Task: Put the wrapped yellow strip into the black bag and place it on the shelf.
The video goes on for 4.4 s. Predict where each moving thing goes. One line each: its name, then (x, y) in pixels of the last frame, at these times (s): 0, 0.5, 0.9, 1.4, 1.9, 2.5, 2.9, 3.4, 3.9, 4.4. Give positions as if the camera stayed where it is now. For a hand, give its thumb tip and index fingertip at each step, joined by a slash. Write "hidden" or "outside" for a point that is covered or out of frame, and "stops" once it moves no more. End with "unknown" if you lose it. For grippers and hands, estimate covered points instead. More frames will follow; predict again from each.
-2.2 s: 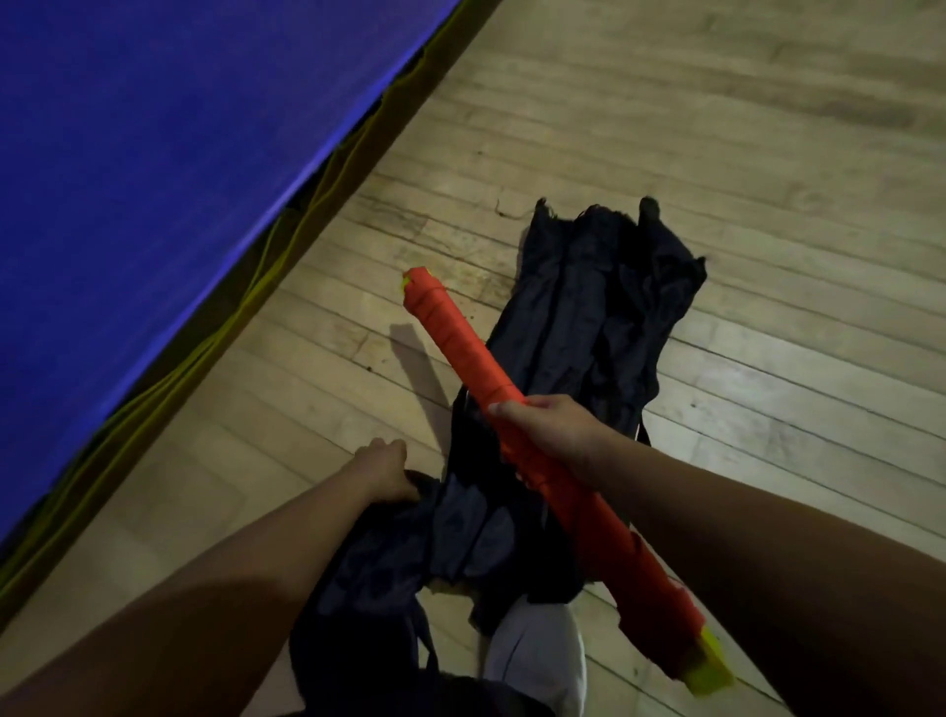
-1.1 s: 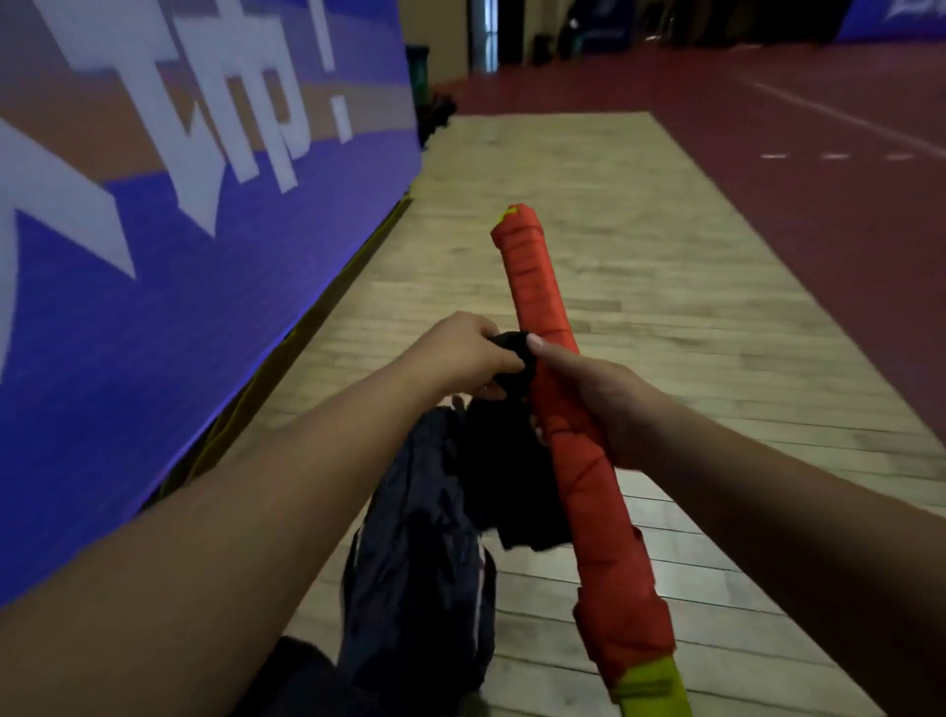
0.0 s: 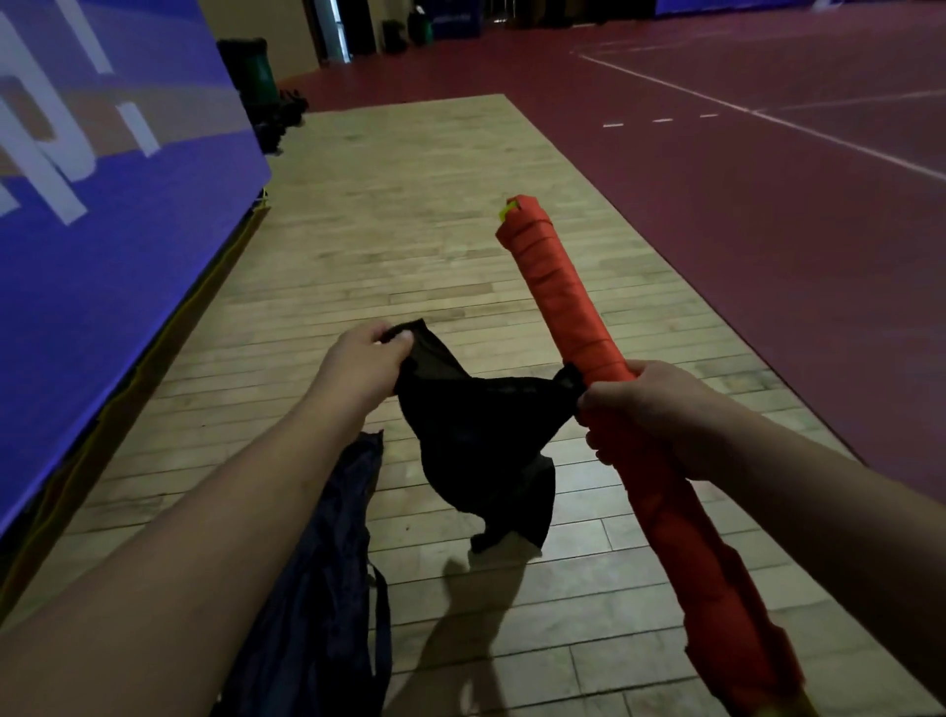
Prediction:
yellow strips wrapped in red strap: (633, 448) (609, 425) (535, 481) (532, 519) (543, 522) (520, 414) (545, 402) hidden hidden hidden
black fabric bag: (480, 441) (429, 453) (374, 439) (381, 424) (439, 380) (455, 391) (507, 436) (451, 480) (361, 450) (358, 463)
left hand: (410, 332)/(417, 345) (410, 330)/(414, 330) (280, 344)/(302, 345) (375, 344)/(372, 366) (434, 341)/(456, 351) (462, 331)/(489, 346) (376, 280)/(403, 295) (475, 451)/(466, 371) (340, 364)/(351, 373) (232, 443)/(243, 459)
right hand: (574, 408)/(571, 399) (550, 389)/(555, 378) (492, 495)/(486, 472) (500, 536)/(497, 524) (465, 441)/(462, 462) (531, 391)/(537, 426) (562, 373)/(553, 378) (446, 333)/(453, 342) (380, 515)/(371, 437) (337, 439)/(348, 445)

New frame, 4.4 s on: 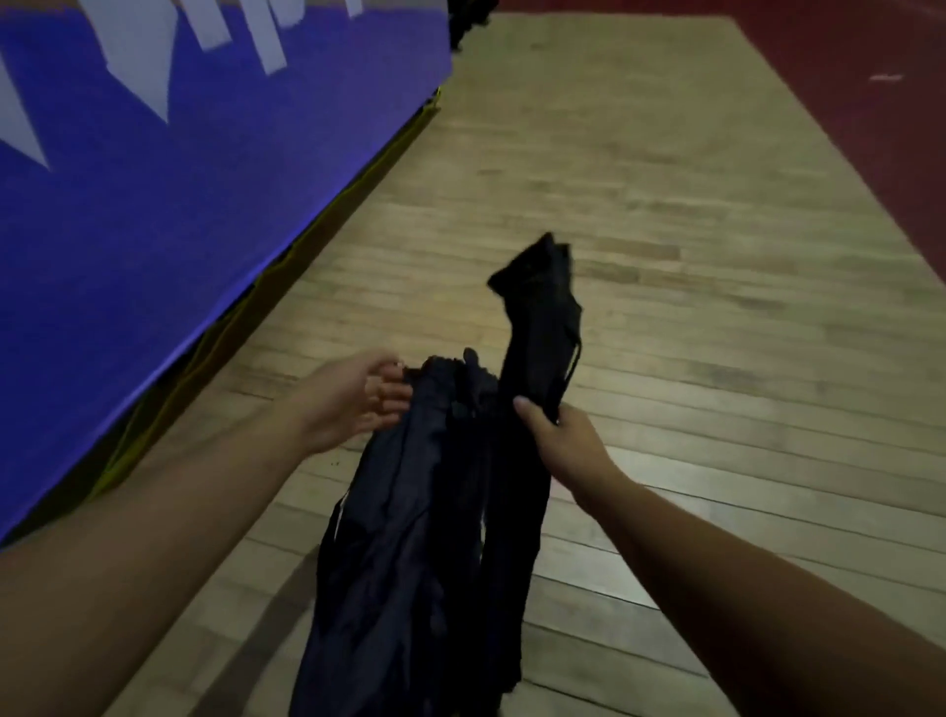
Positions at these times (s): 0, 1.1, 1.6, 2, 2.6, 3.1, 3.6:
black fabric bag: (528, 436) (499, 501) (501, 504) (551, 505) (676, 448) outside hidden
bunch of filled black bags: (406, 540) (425, 537) (437, 540) (489, 535) (605, 448) outside hidden
left hand: (398, 367)/(403, 388) (417, 514)/(403, 528) (437, 525)/(427, 526) (494, 518)/(489, 527) (617, 437)/(595, 429) outside unknown
right hand: (514, 399)/(518, 408) (459, 532)/(467, 534) (455, 532)/(454, 556) (506, 520)/(529, 506) (620, 463)/(627, 447) unknown

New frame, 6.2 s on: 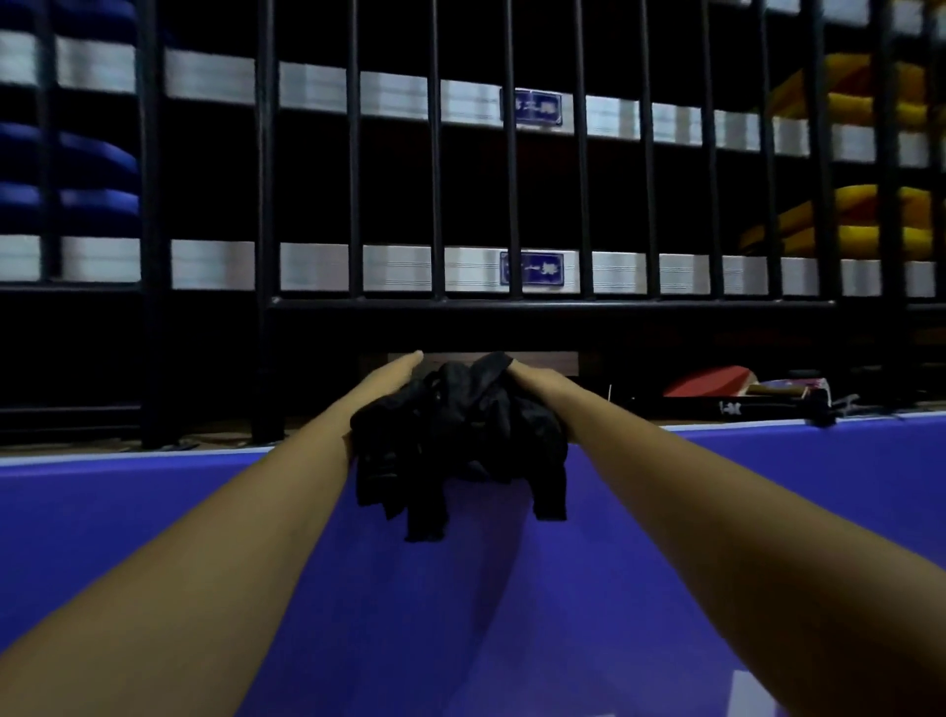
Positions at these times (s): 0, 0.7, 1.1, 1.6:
bunch of filled black bags: (458, 426) (453, 428) (464, 427) (479, 406)
left hand: (424, 352)/(434, 374) (428, 402)/(445, 391) (464, 412)/(468, 380) (477, 407)/(480, 376)
right hand: (491, 363)/(497, 385) (470, 410)/(466, 372) (479, 402)/(480, 380) (486, 399)/(487, 386)

